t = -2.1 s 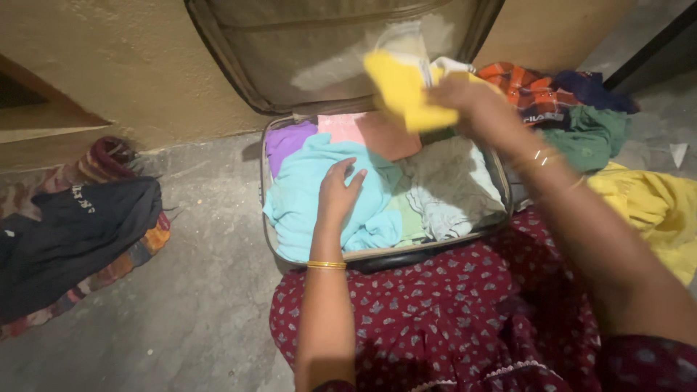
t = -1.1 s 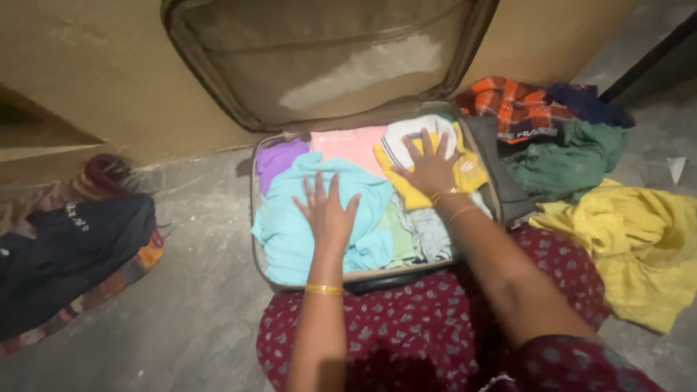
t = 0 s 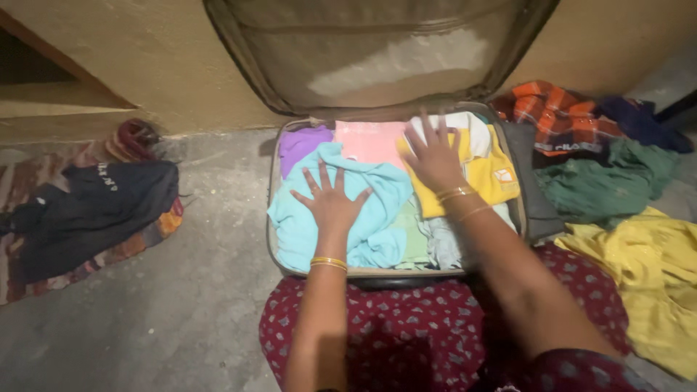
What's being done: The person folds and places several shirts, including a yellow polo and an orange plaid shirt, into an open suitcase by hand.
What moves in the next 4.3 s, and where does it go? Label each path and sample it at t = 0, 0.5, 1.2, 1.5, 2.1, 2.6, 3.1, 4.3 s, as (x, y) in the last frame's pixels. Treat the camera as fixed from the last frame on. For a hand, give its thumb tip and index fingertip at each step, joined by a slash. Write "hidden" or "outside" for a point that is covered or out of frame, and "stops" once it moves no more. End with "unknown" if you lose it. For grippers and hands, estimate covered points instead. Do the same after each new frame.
left hand: (371, 192)/(339, 166) (342, 184)/(313, 166) (345, 186)/(302, 169) (344, 185)/(301, 171) (340, 187)/(299, 172) (337, 184)/(299, 169) (334, 184)/(297, 170) (377, 197)/(350, 169)
right hand: (400, 154)/(405, 126) (335, 169)/(335, 145) (339, 170)/(341, 148) (357, 152)/(364, 119) (425, 164)/(437, 136) (466, 231)/(467, 214) (412, 159)/(421, 127) (408, 162)/(415, 132)

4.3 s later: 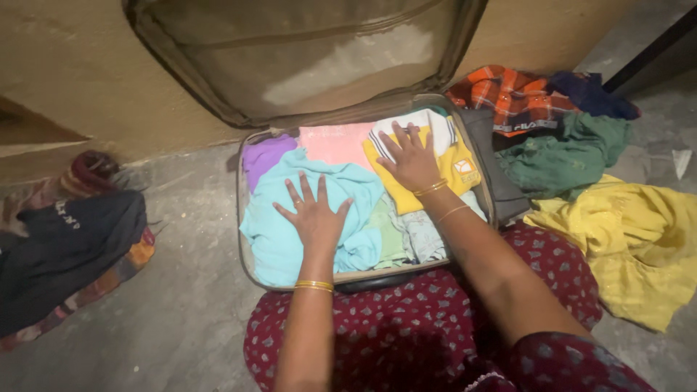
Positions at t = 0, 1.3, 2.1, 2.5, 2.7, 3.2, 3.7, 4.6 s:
orange and navy plaid shirt: (521, 101) (595, 49) (412, 173) (408, 178) (413, 176) (381, 165) (378, 176) (383, 176)
left hand: (350, 202)/(320, 177) (342, 192)/(320, 175) (331, 193)/(314, 179) (293, 185)/(291, 170) (357, 199)/(301, 159) (235, 201)/(235, 195) (299, 190)/(295, 182) (340, 225)/(327, 187)
right hand: (378, 163)/(381, 132) (551, 90)/(547, 89) (428, 190)/(422, 173) (450, 146)/(452, 137) (425, 195)/(421, 161) (498, 108)/(501, 106) (419, 167)/(415, 155) (395, 200)/(388, 178)

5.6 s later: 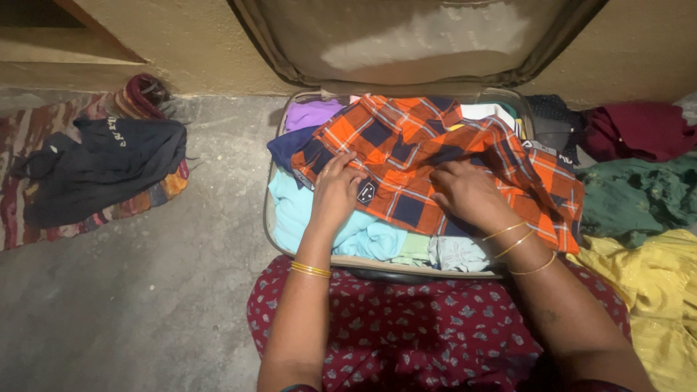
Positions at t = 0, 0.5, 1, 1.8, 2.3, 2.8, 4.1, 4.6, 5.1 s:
orange and navy plaid shirt: (430, 169) (432, 169) (436, 168) (452, 162) (452, 199) (425, 197) (417, 199) (417, 203) (418, 205)
left hand: (358, 181)/(362, 177) (388, 186)/(386, 154) (409, 206)/(399, 198) (368, 201)/(352, 188) (288, 198)/(279, 194) (355, 198)/(342, 178) (331, 175)/(308, 143) (304, 169)/(281, 139) (294, 169)/(270, 139)
right hand: (434, 197)/(433, 176) (424, 201)/(428, 180) (464, 212)/(471, 206) (629, 154)/(629, 149) (647, 175)/(634, 154) (503, 155)/(513, 127) (482, 200)/(497, 183) (573, 179)/(568, 163) (586, 192)/(589, 188)

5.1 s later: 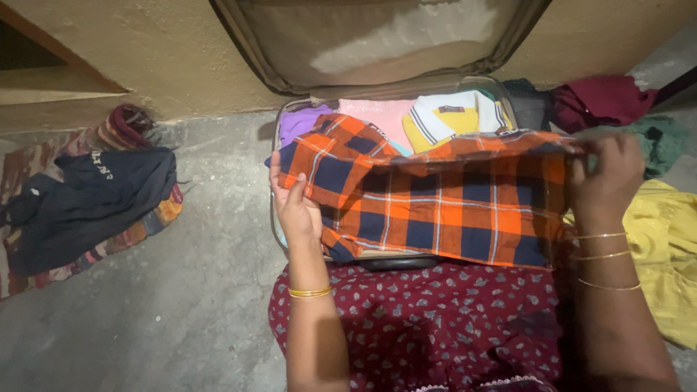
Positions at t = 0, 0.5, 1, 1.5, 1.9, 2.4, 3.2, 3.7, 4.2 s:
orange and navy plaid shirt: (427, 196) (422, 198) (432, 199) (434, 198) (437, 194) (439, 194) (445, 194) stops
left hand: (306, 178)/(279, 152) (309, 196)/(303, 173) (322, 221)/(309, 212) (335, 238)/(327, 209) (337, 196)/(333, 174) (340, 198)/(330, 170) (359, 206)/(343, 169) (366, 203)/(341, 165) (360, 197)/(334, 163)
right hand: (578, 162)/(581, 157) (537, 195)/(544, 171) (348, 239)/(343, 203) (391, 170)/(399, 170) (367, 206)/(373, 196) (372, 212)/(366, 197) (386, 198)/(379, 190) (385, 202)/(383, 195) (387, 198)/(385, 195)

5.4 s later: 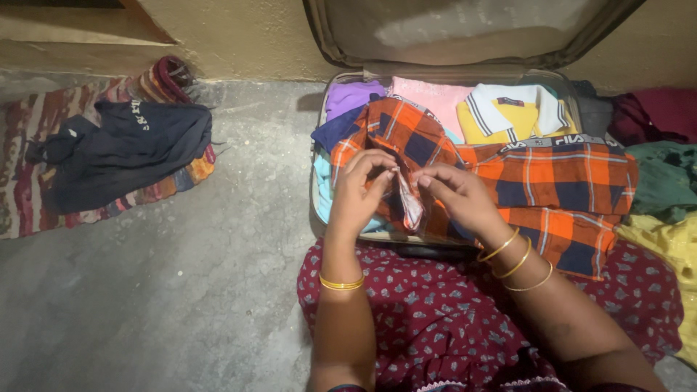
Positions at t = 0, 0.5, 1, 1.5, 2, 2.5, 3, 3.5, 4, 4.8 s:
orange and navy plaid shirt: (495, 183) (493, 183) (502, 186) (491, 187) (487, 187) (485, 191) (494, 182) (467, 177) (482, 181) (473, 191)
left hand: (387, 174)/(389, 164) (409, 178)/(399, 173) (391, 173)/(394, 173) (379, 157)/(397, 166) (363, 174)/(388, 155) (369, 163)/(383, 149) (391, 172)/(386, 163) (349, 155)/(345, 148) (331, 151)/(328, 143) (294, 206)/(274, 201)
right hand: (423, 181)/(415, 179) (419, 177)/(417, 167) (434, 163)/(432, 153) (416, 183)/(411, 158) (402, 200)/(398, 201) (395, 228)/(394, 202) (439, 180)/(433, 154) (561, 188)/(564, 165) (588, 254)/(592, 230) outside

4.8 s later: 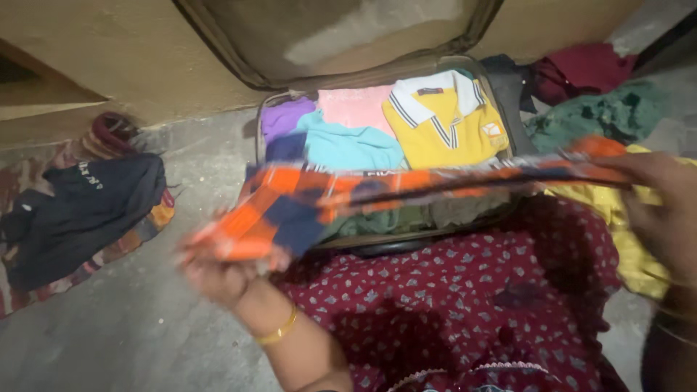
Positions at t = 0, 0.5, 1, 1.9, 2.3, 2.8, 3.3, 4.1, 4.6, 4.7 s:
orange and navy plaid shirt: (397, 187) (375, 128) (412, 157) (420, 157) (419, 163) (418, 160) (419, 159) (416, 157) (408, 160) (406, 159)
left hand: (225, 240)/(204, 239) (120, 153)/(108, 147) (284, 250)/(275, 229) (238, 170)/(243, 163) (250, 162)/(255, 160) (272, 155)/(258, 150) (259, 156)/(255, 150) (255, 154)/(232, 142) (252, 153)/(235, 150) (247, 152)/(235, 146)
right hand: (598, 187)/(592, 161) (645, 83)/(639, 66) (561, 172)/(546, 153) (286, 146)/(292, 109) (265, 138)/(263, 134) (300, 178)/(287, 171) (317, 159)/(309, 153) (314, 148)/(310, 133) (311, 129)/(306, 114) (311, 147)/(302, 136)

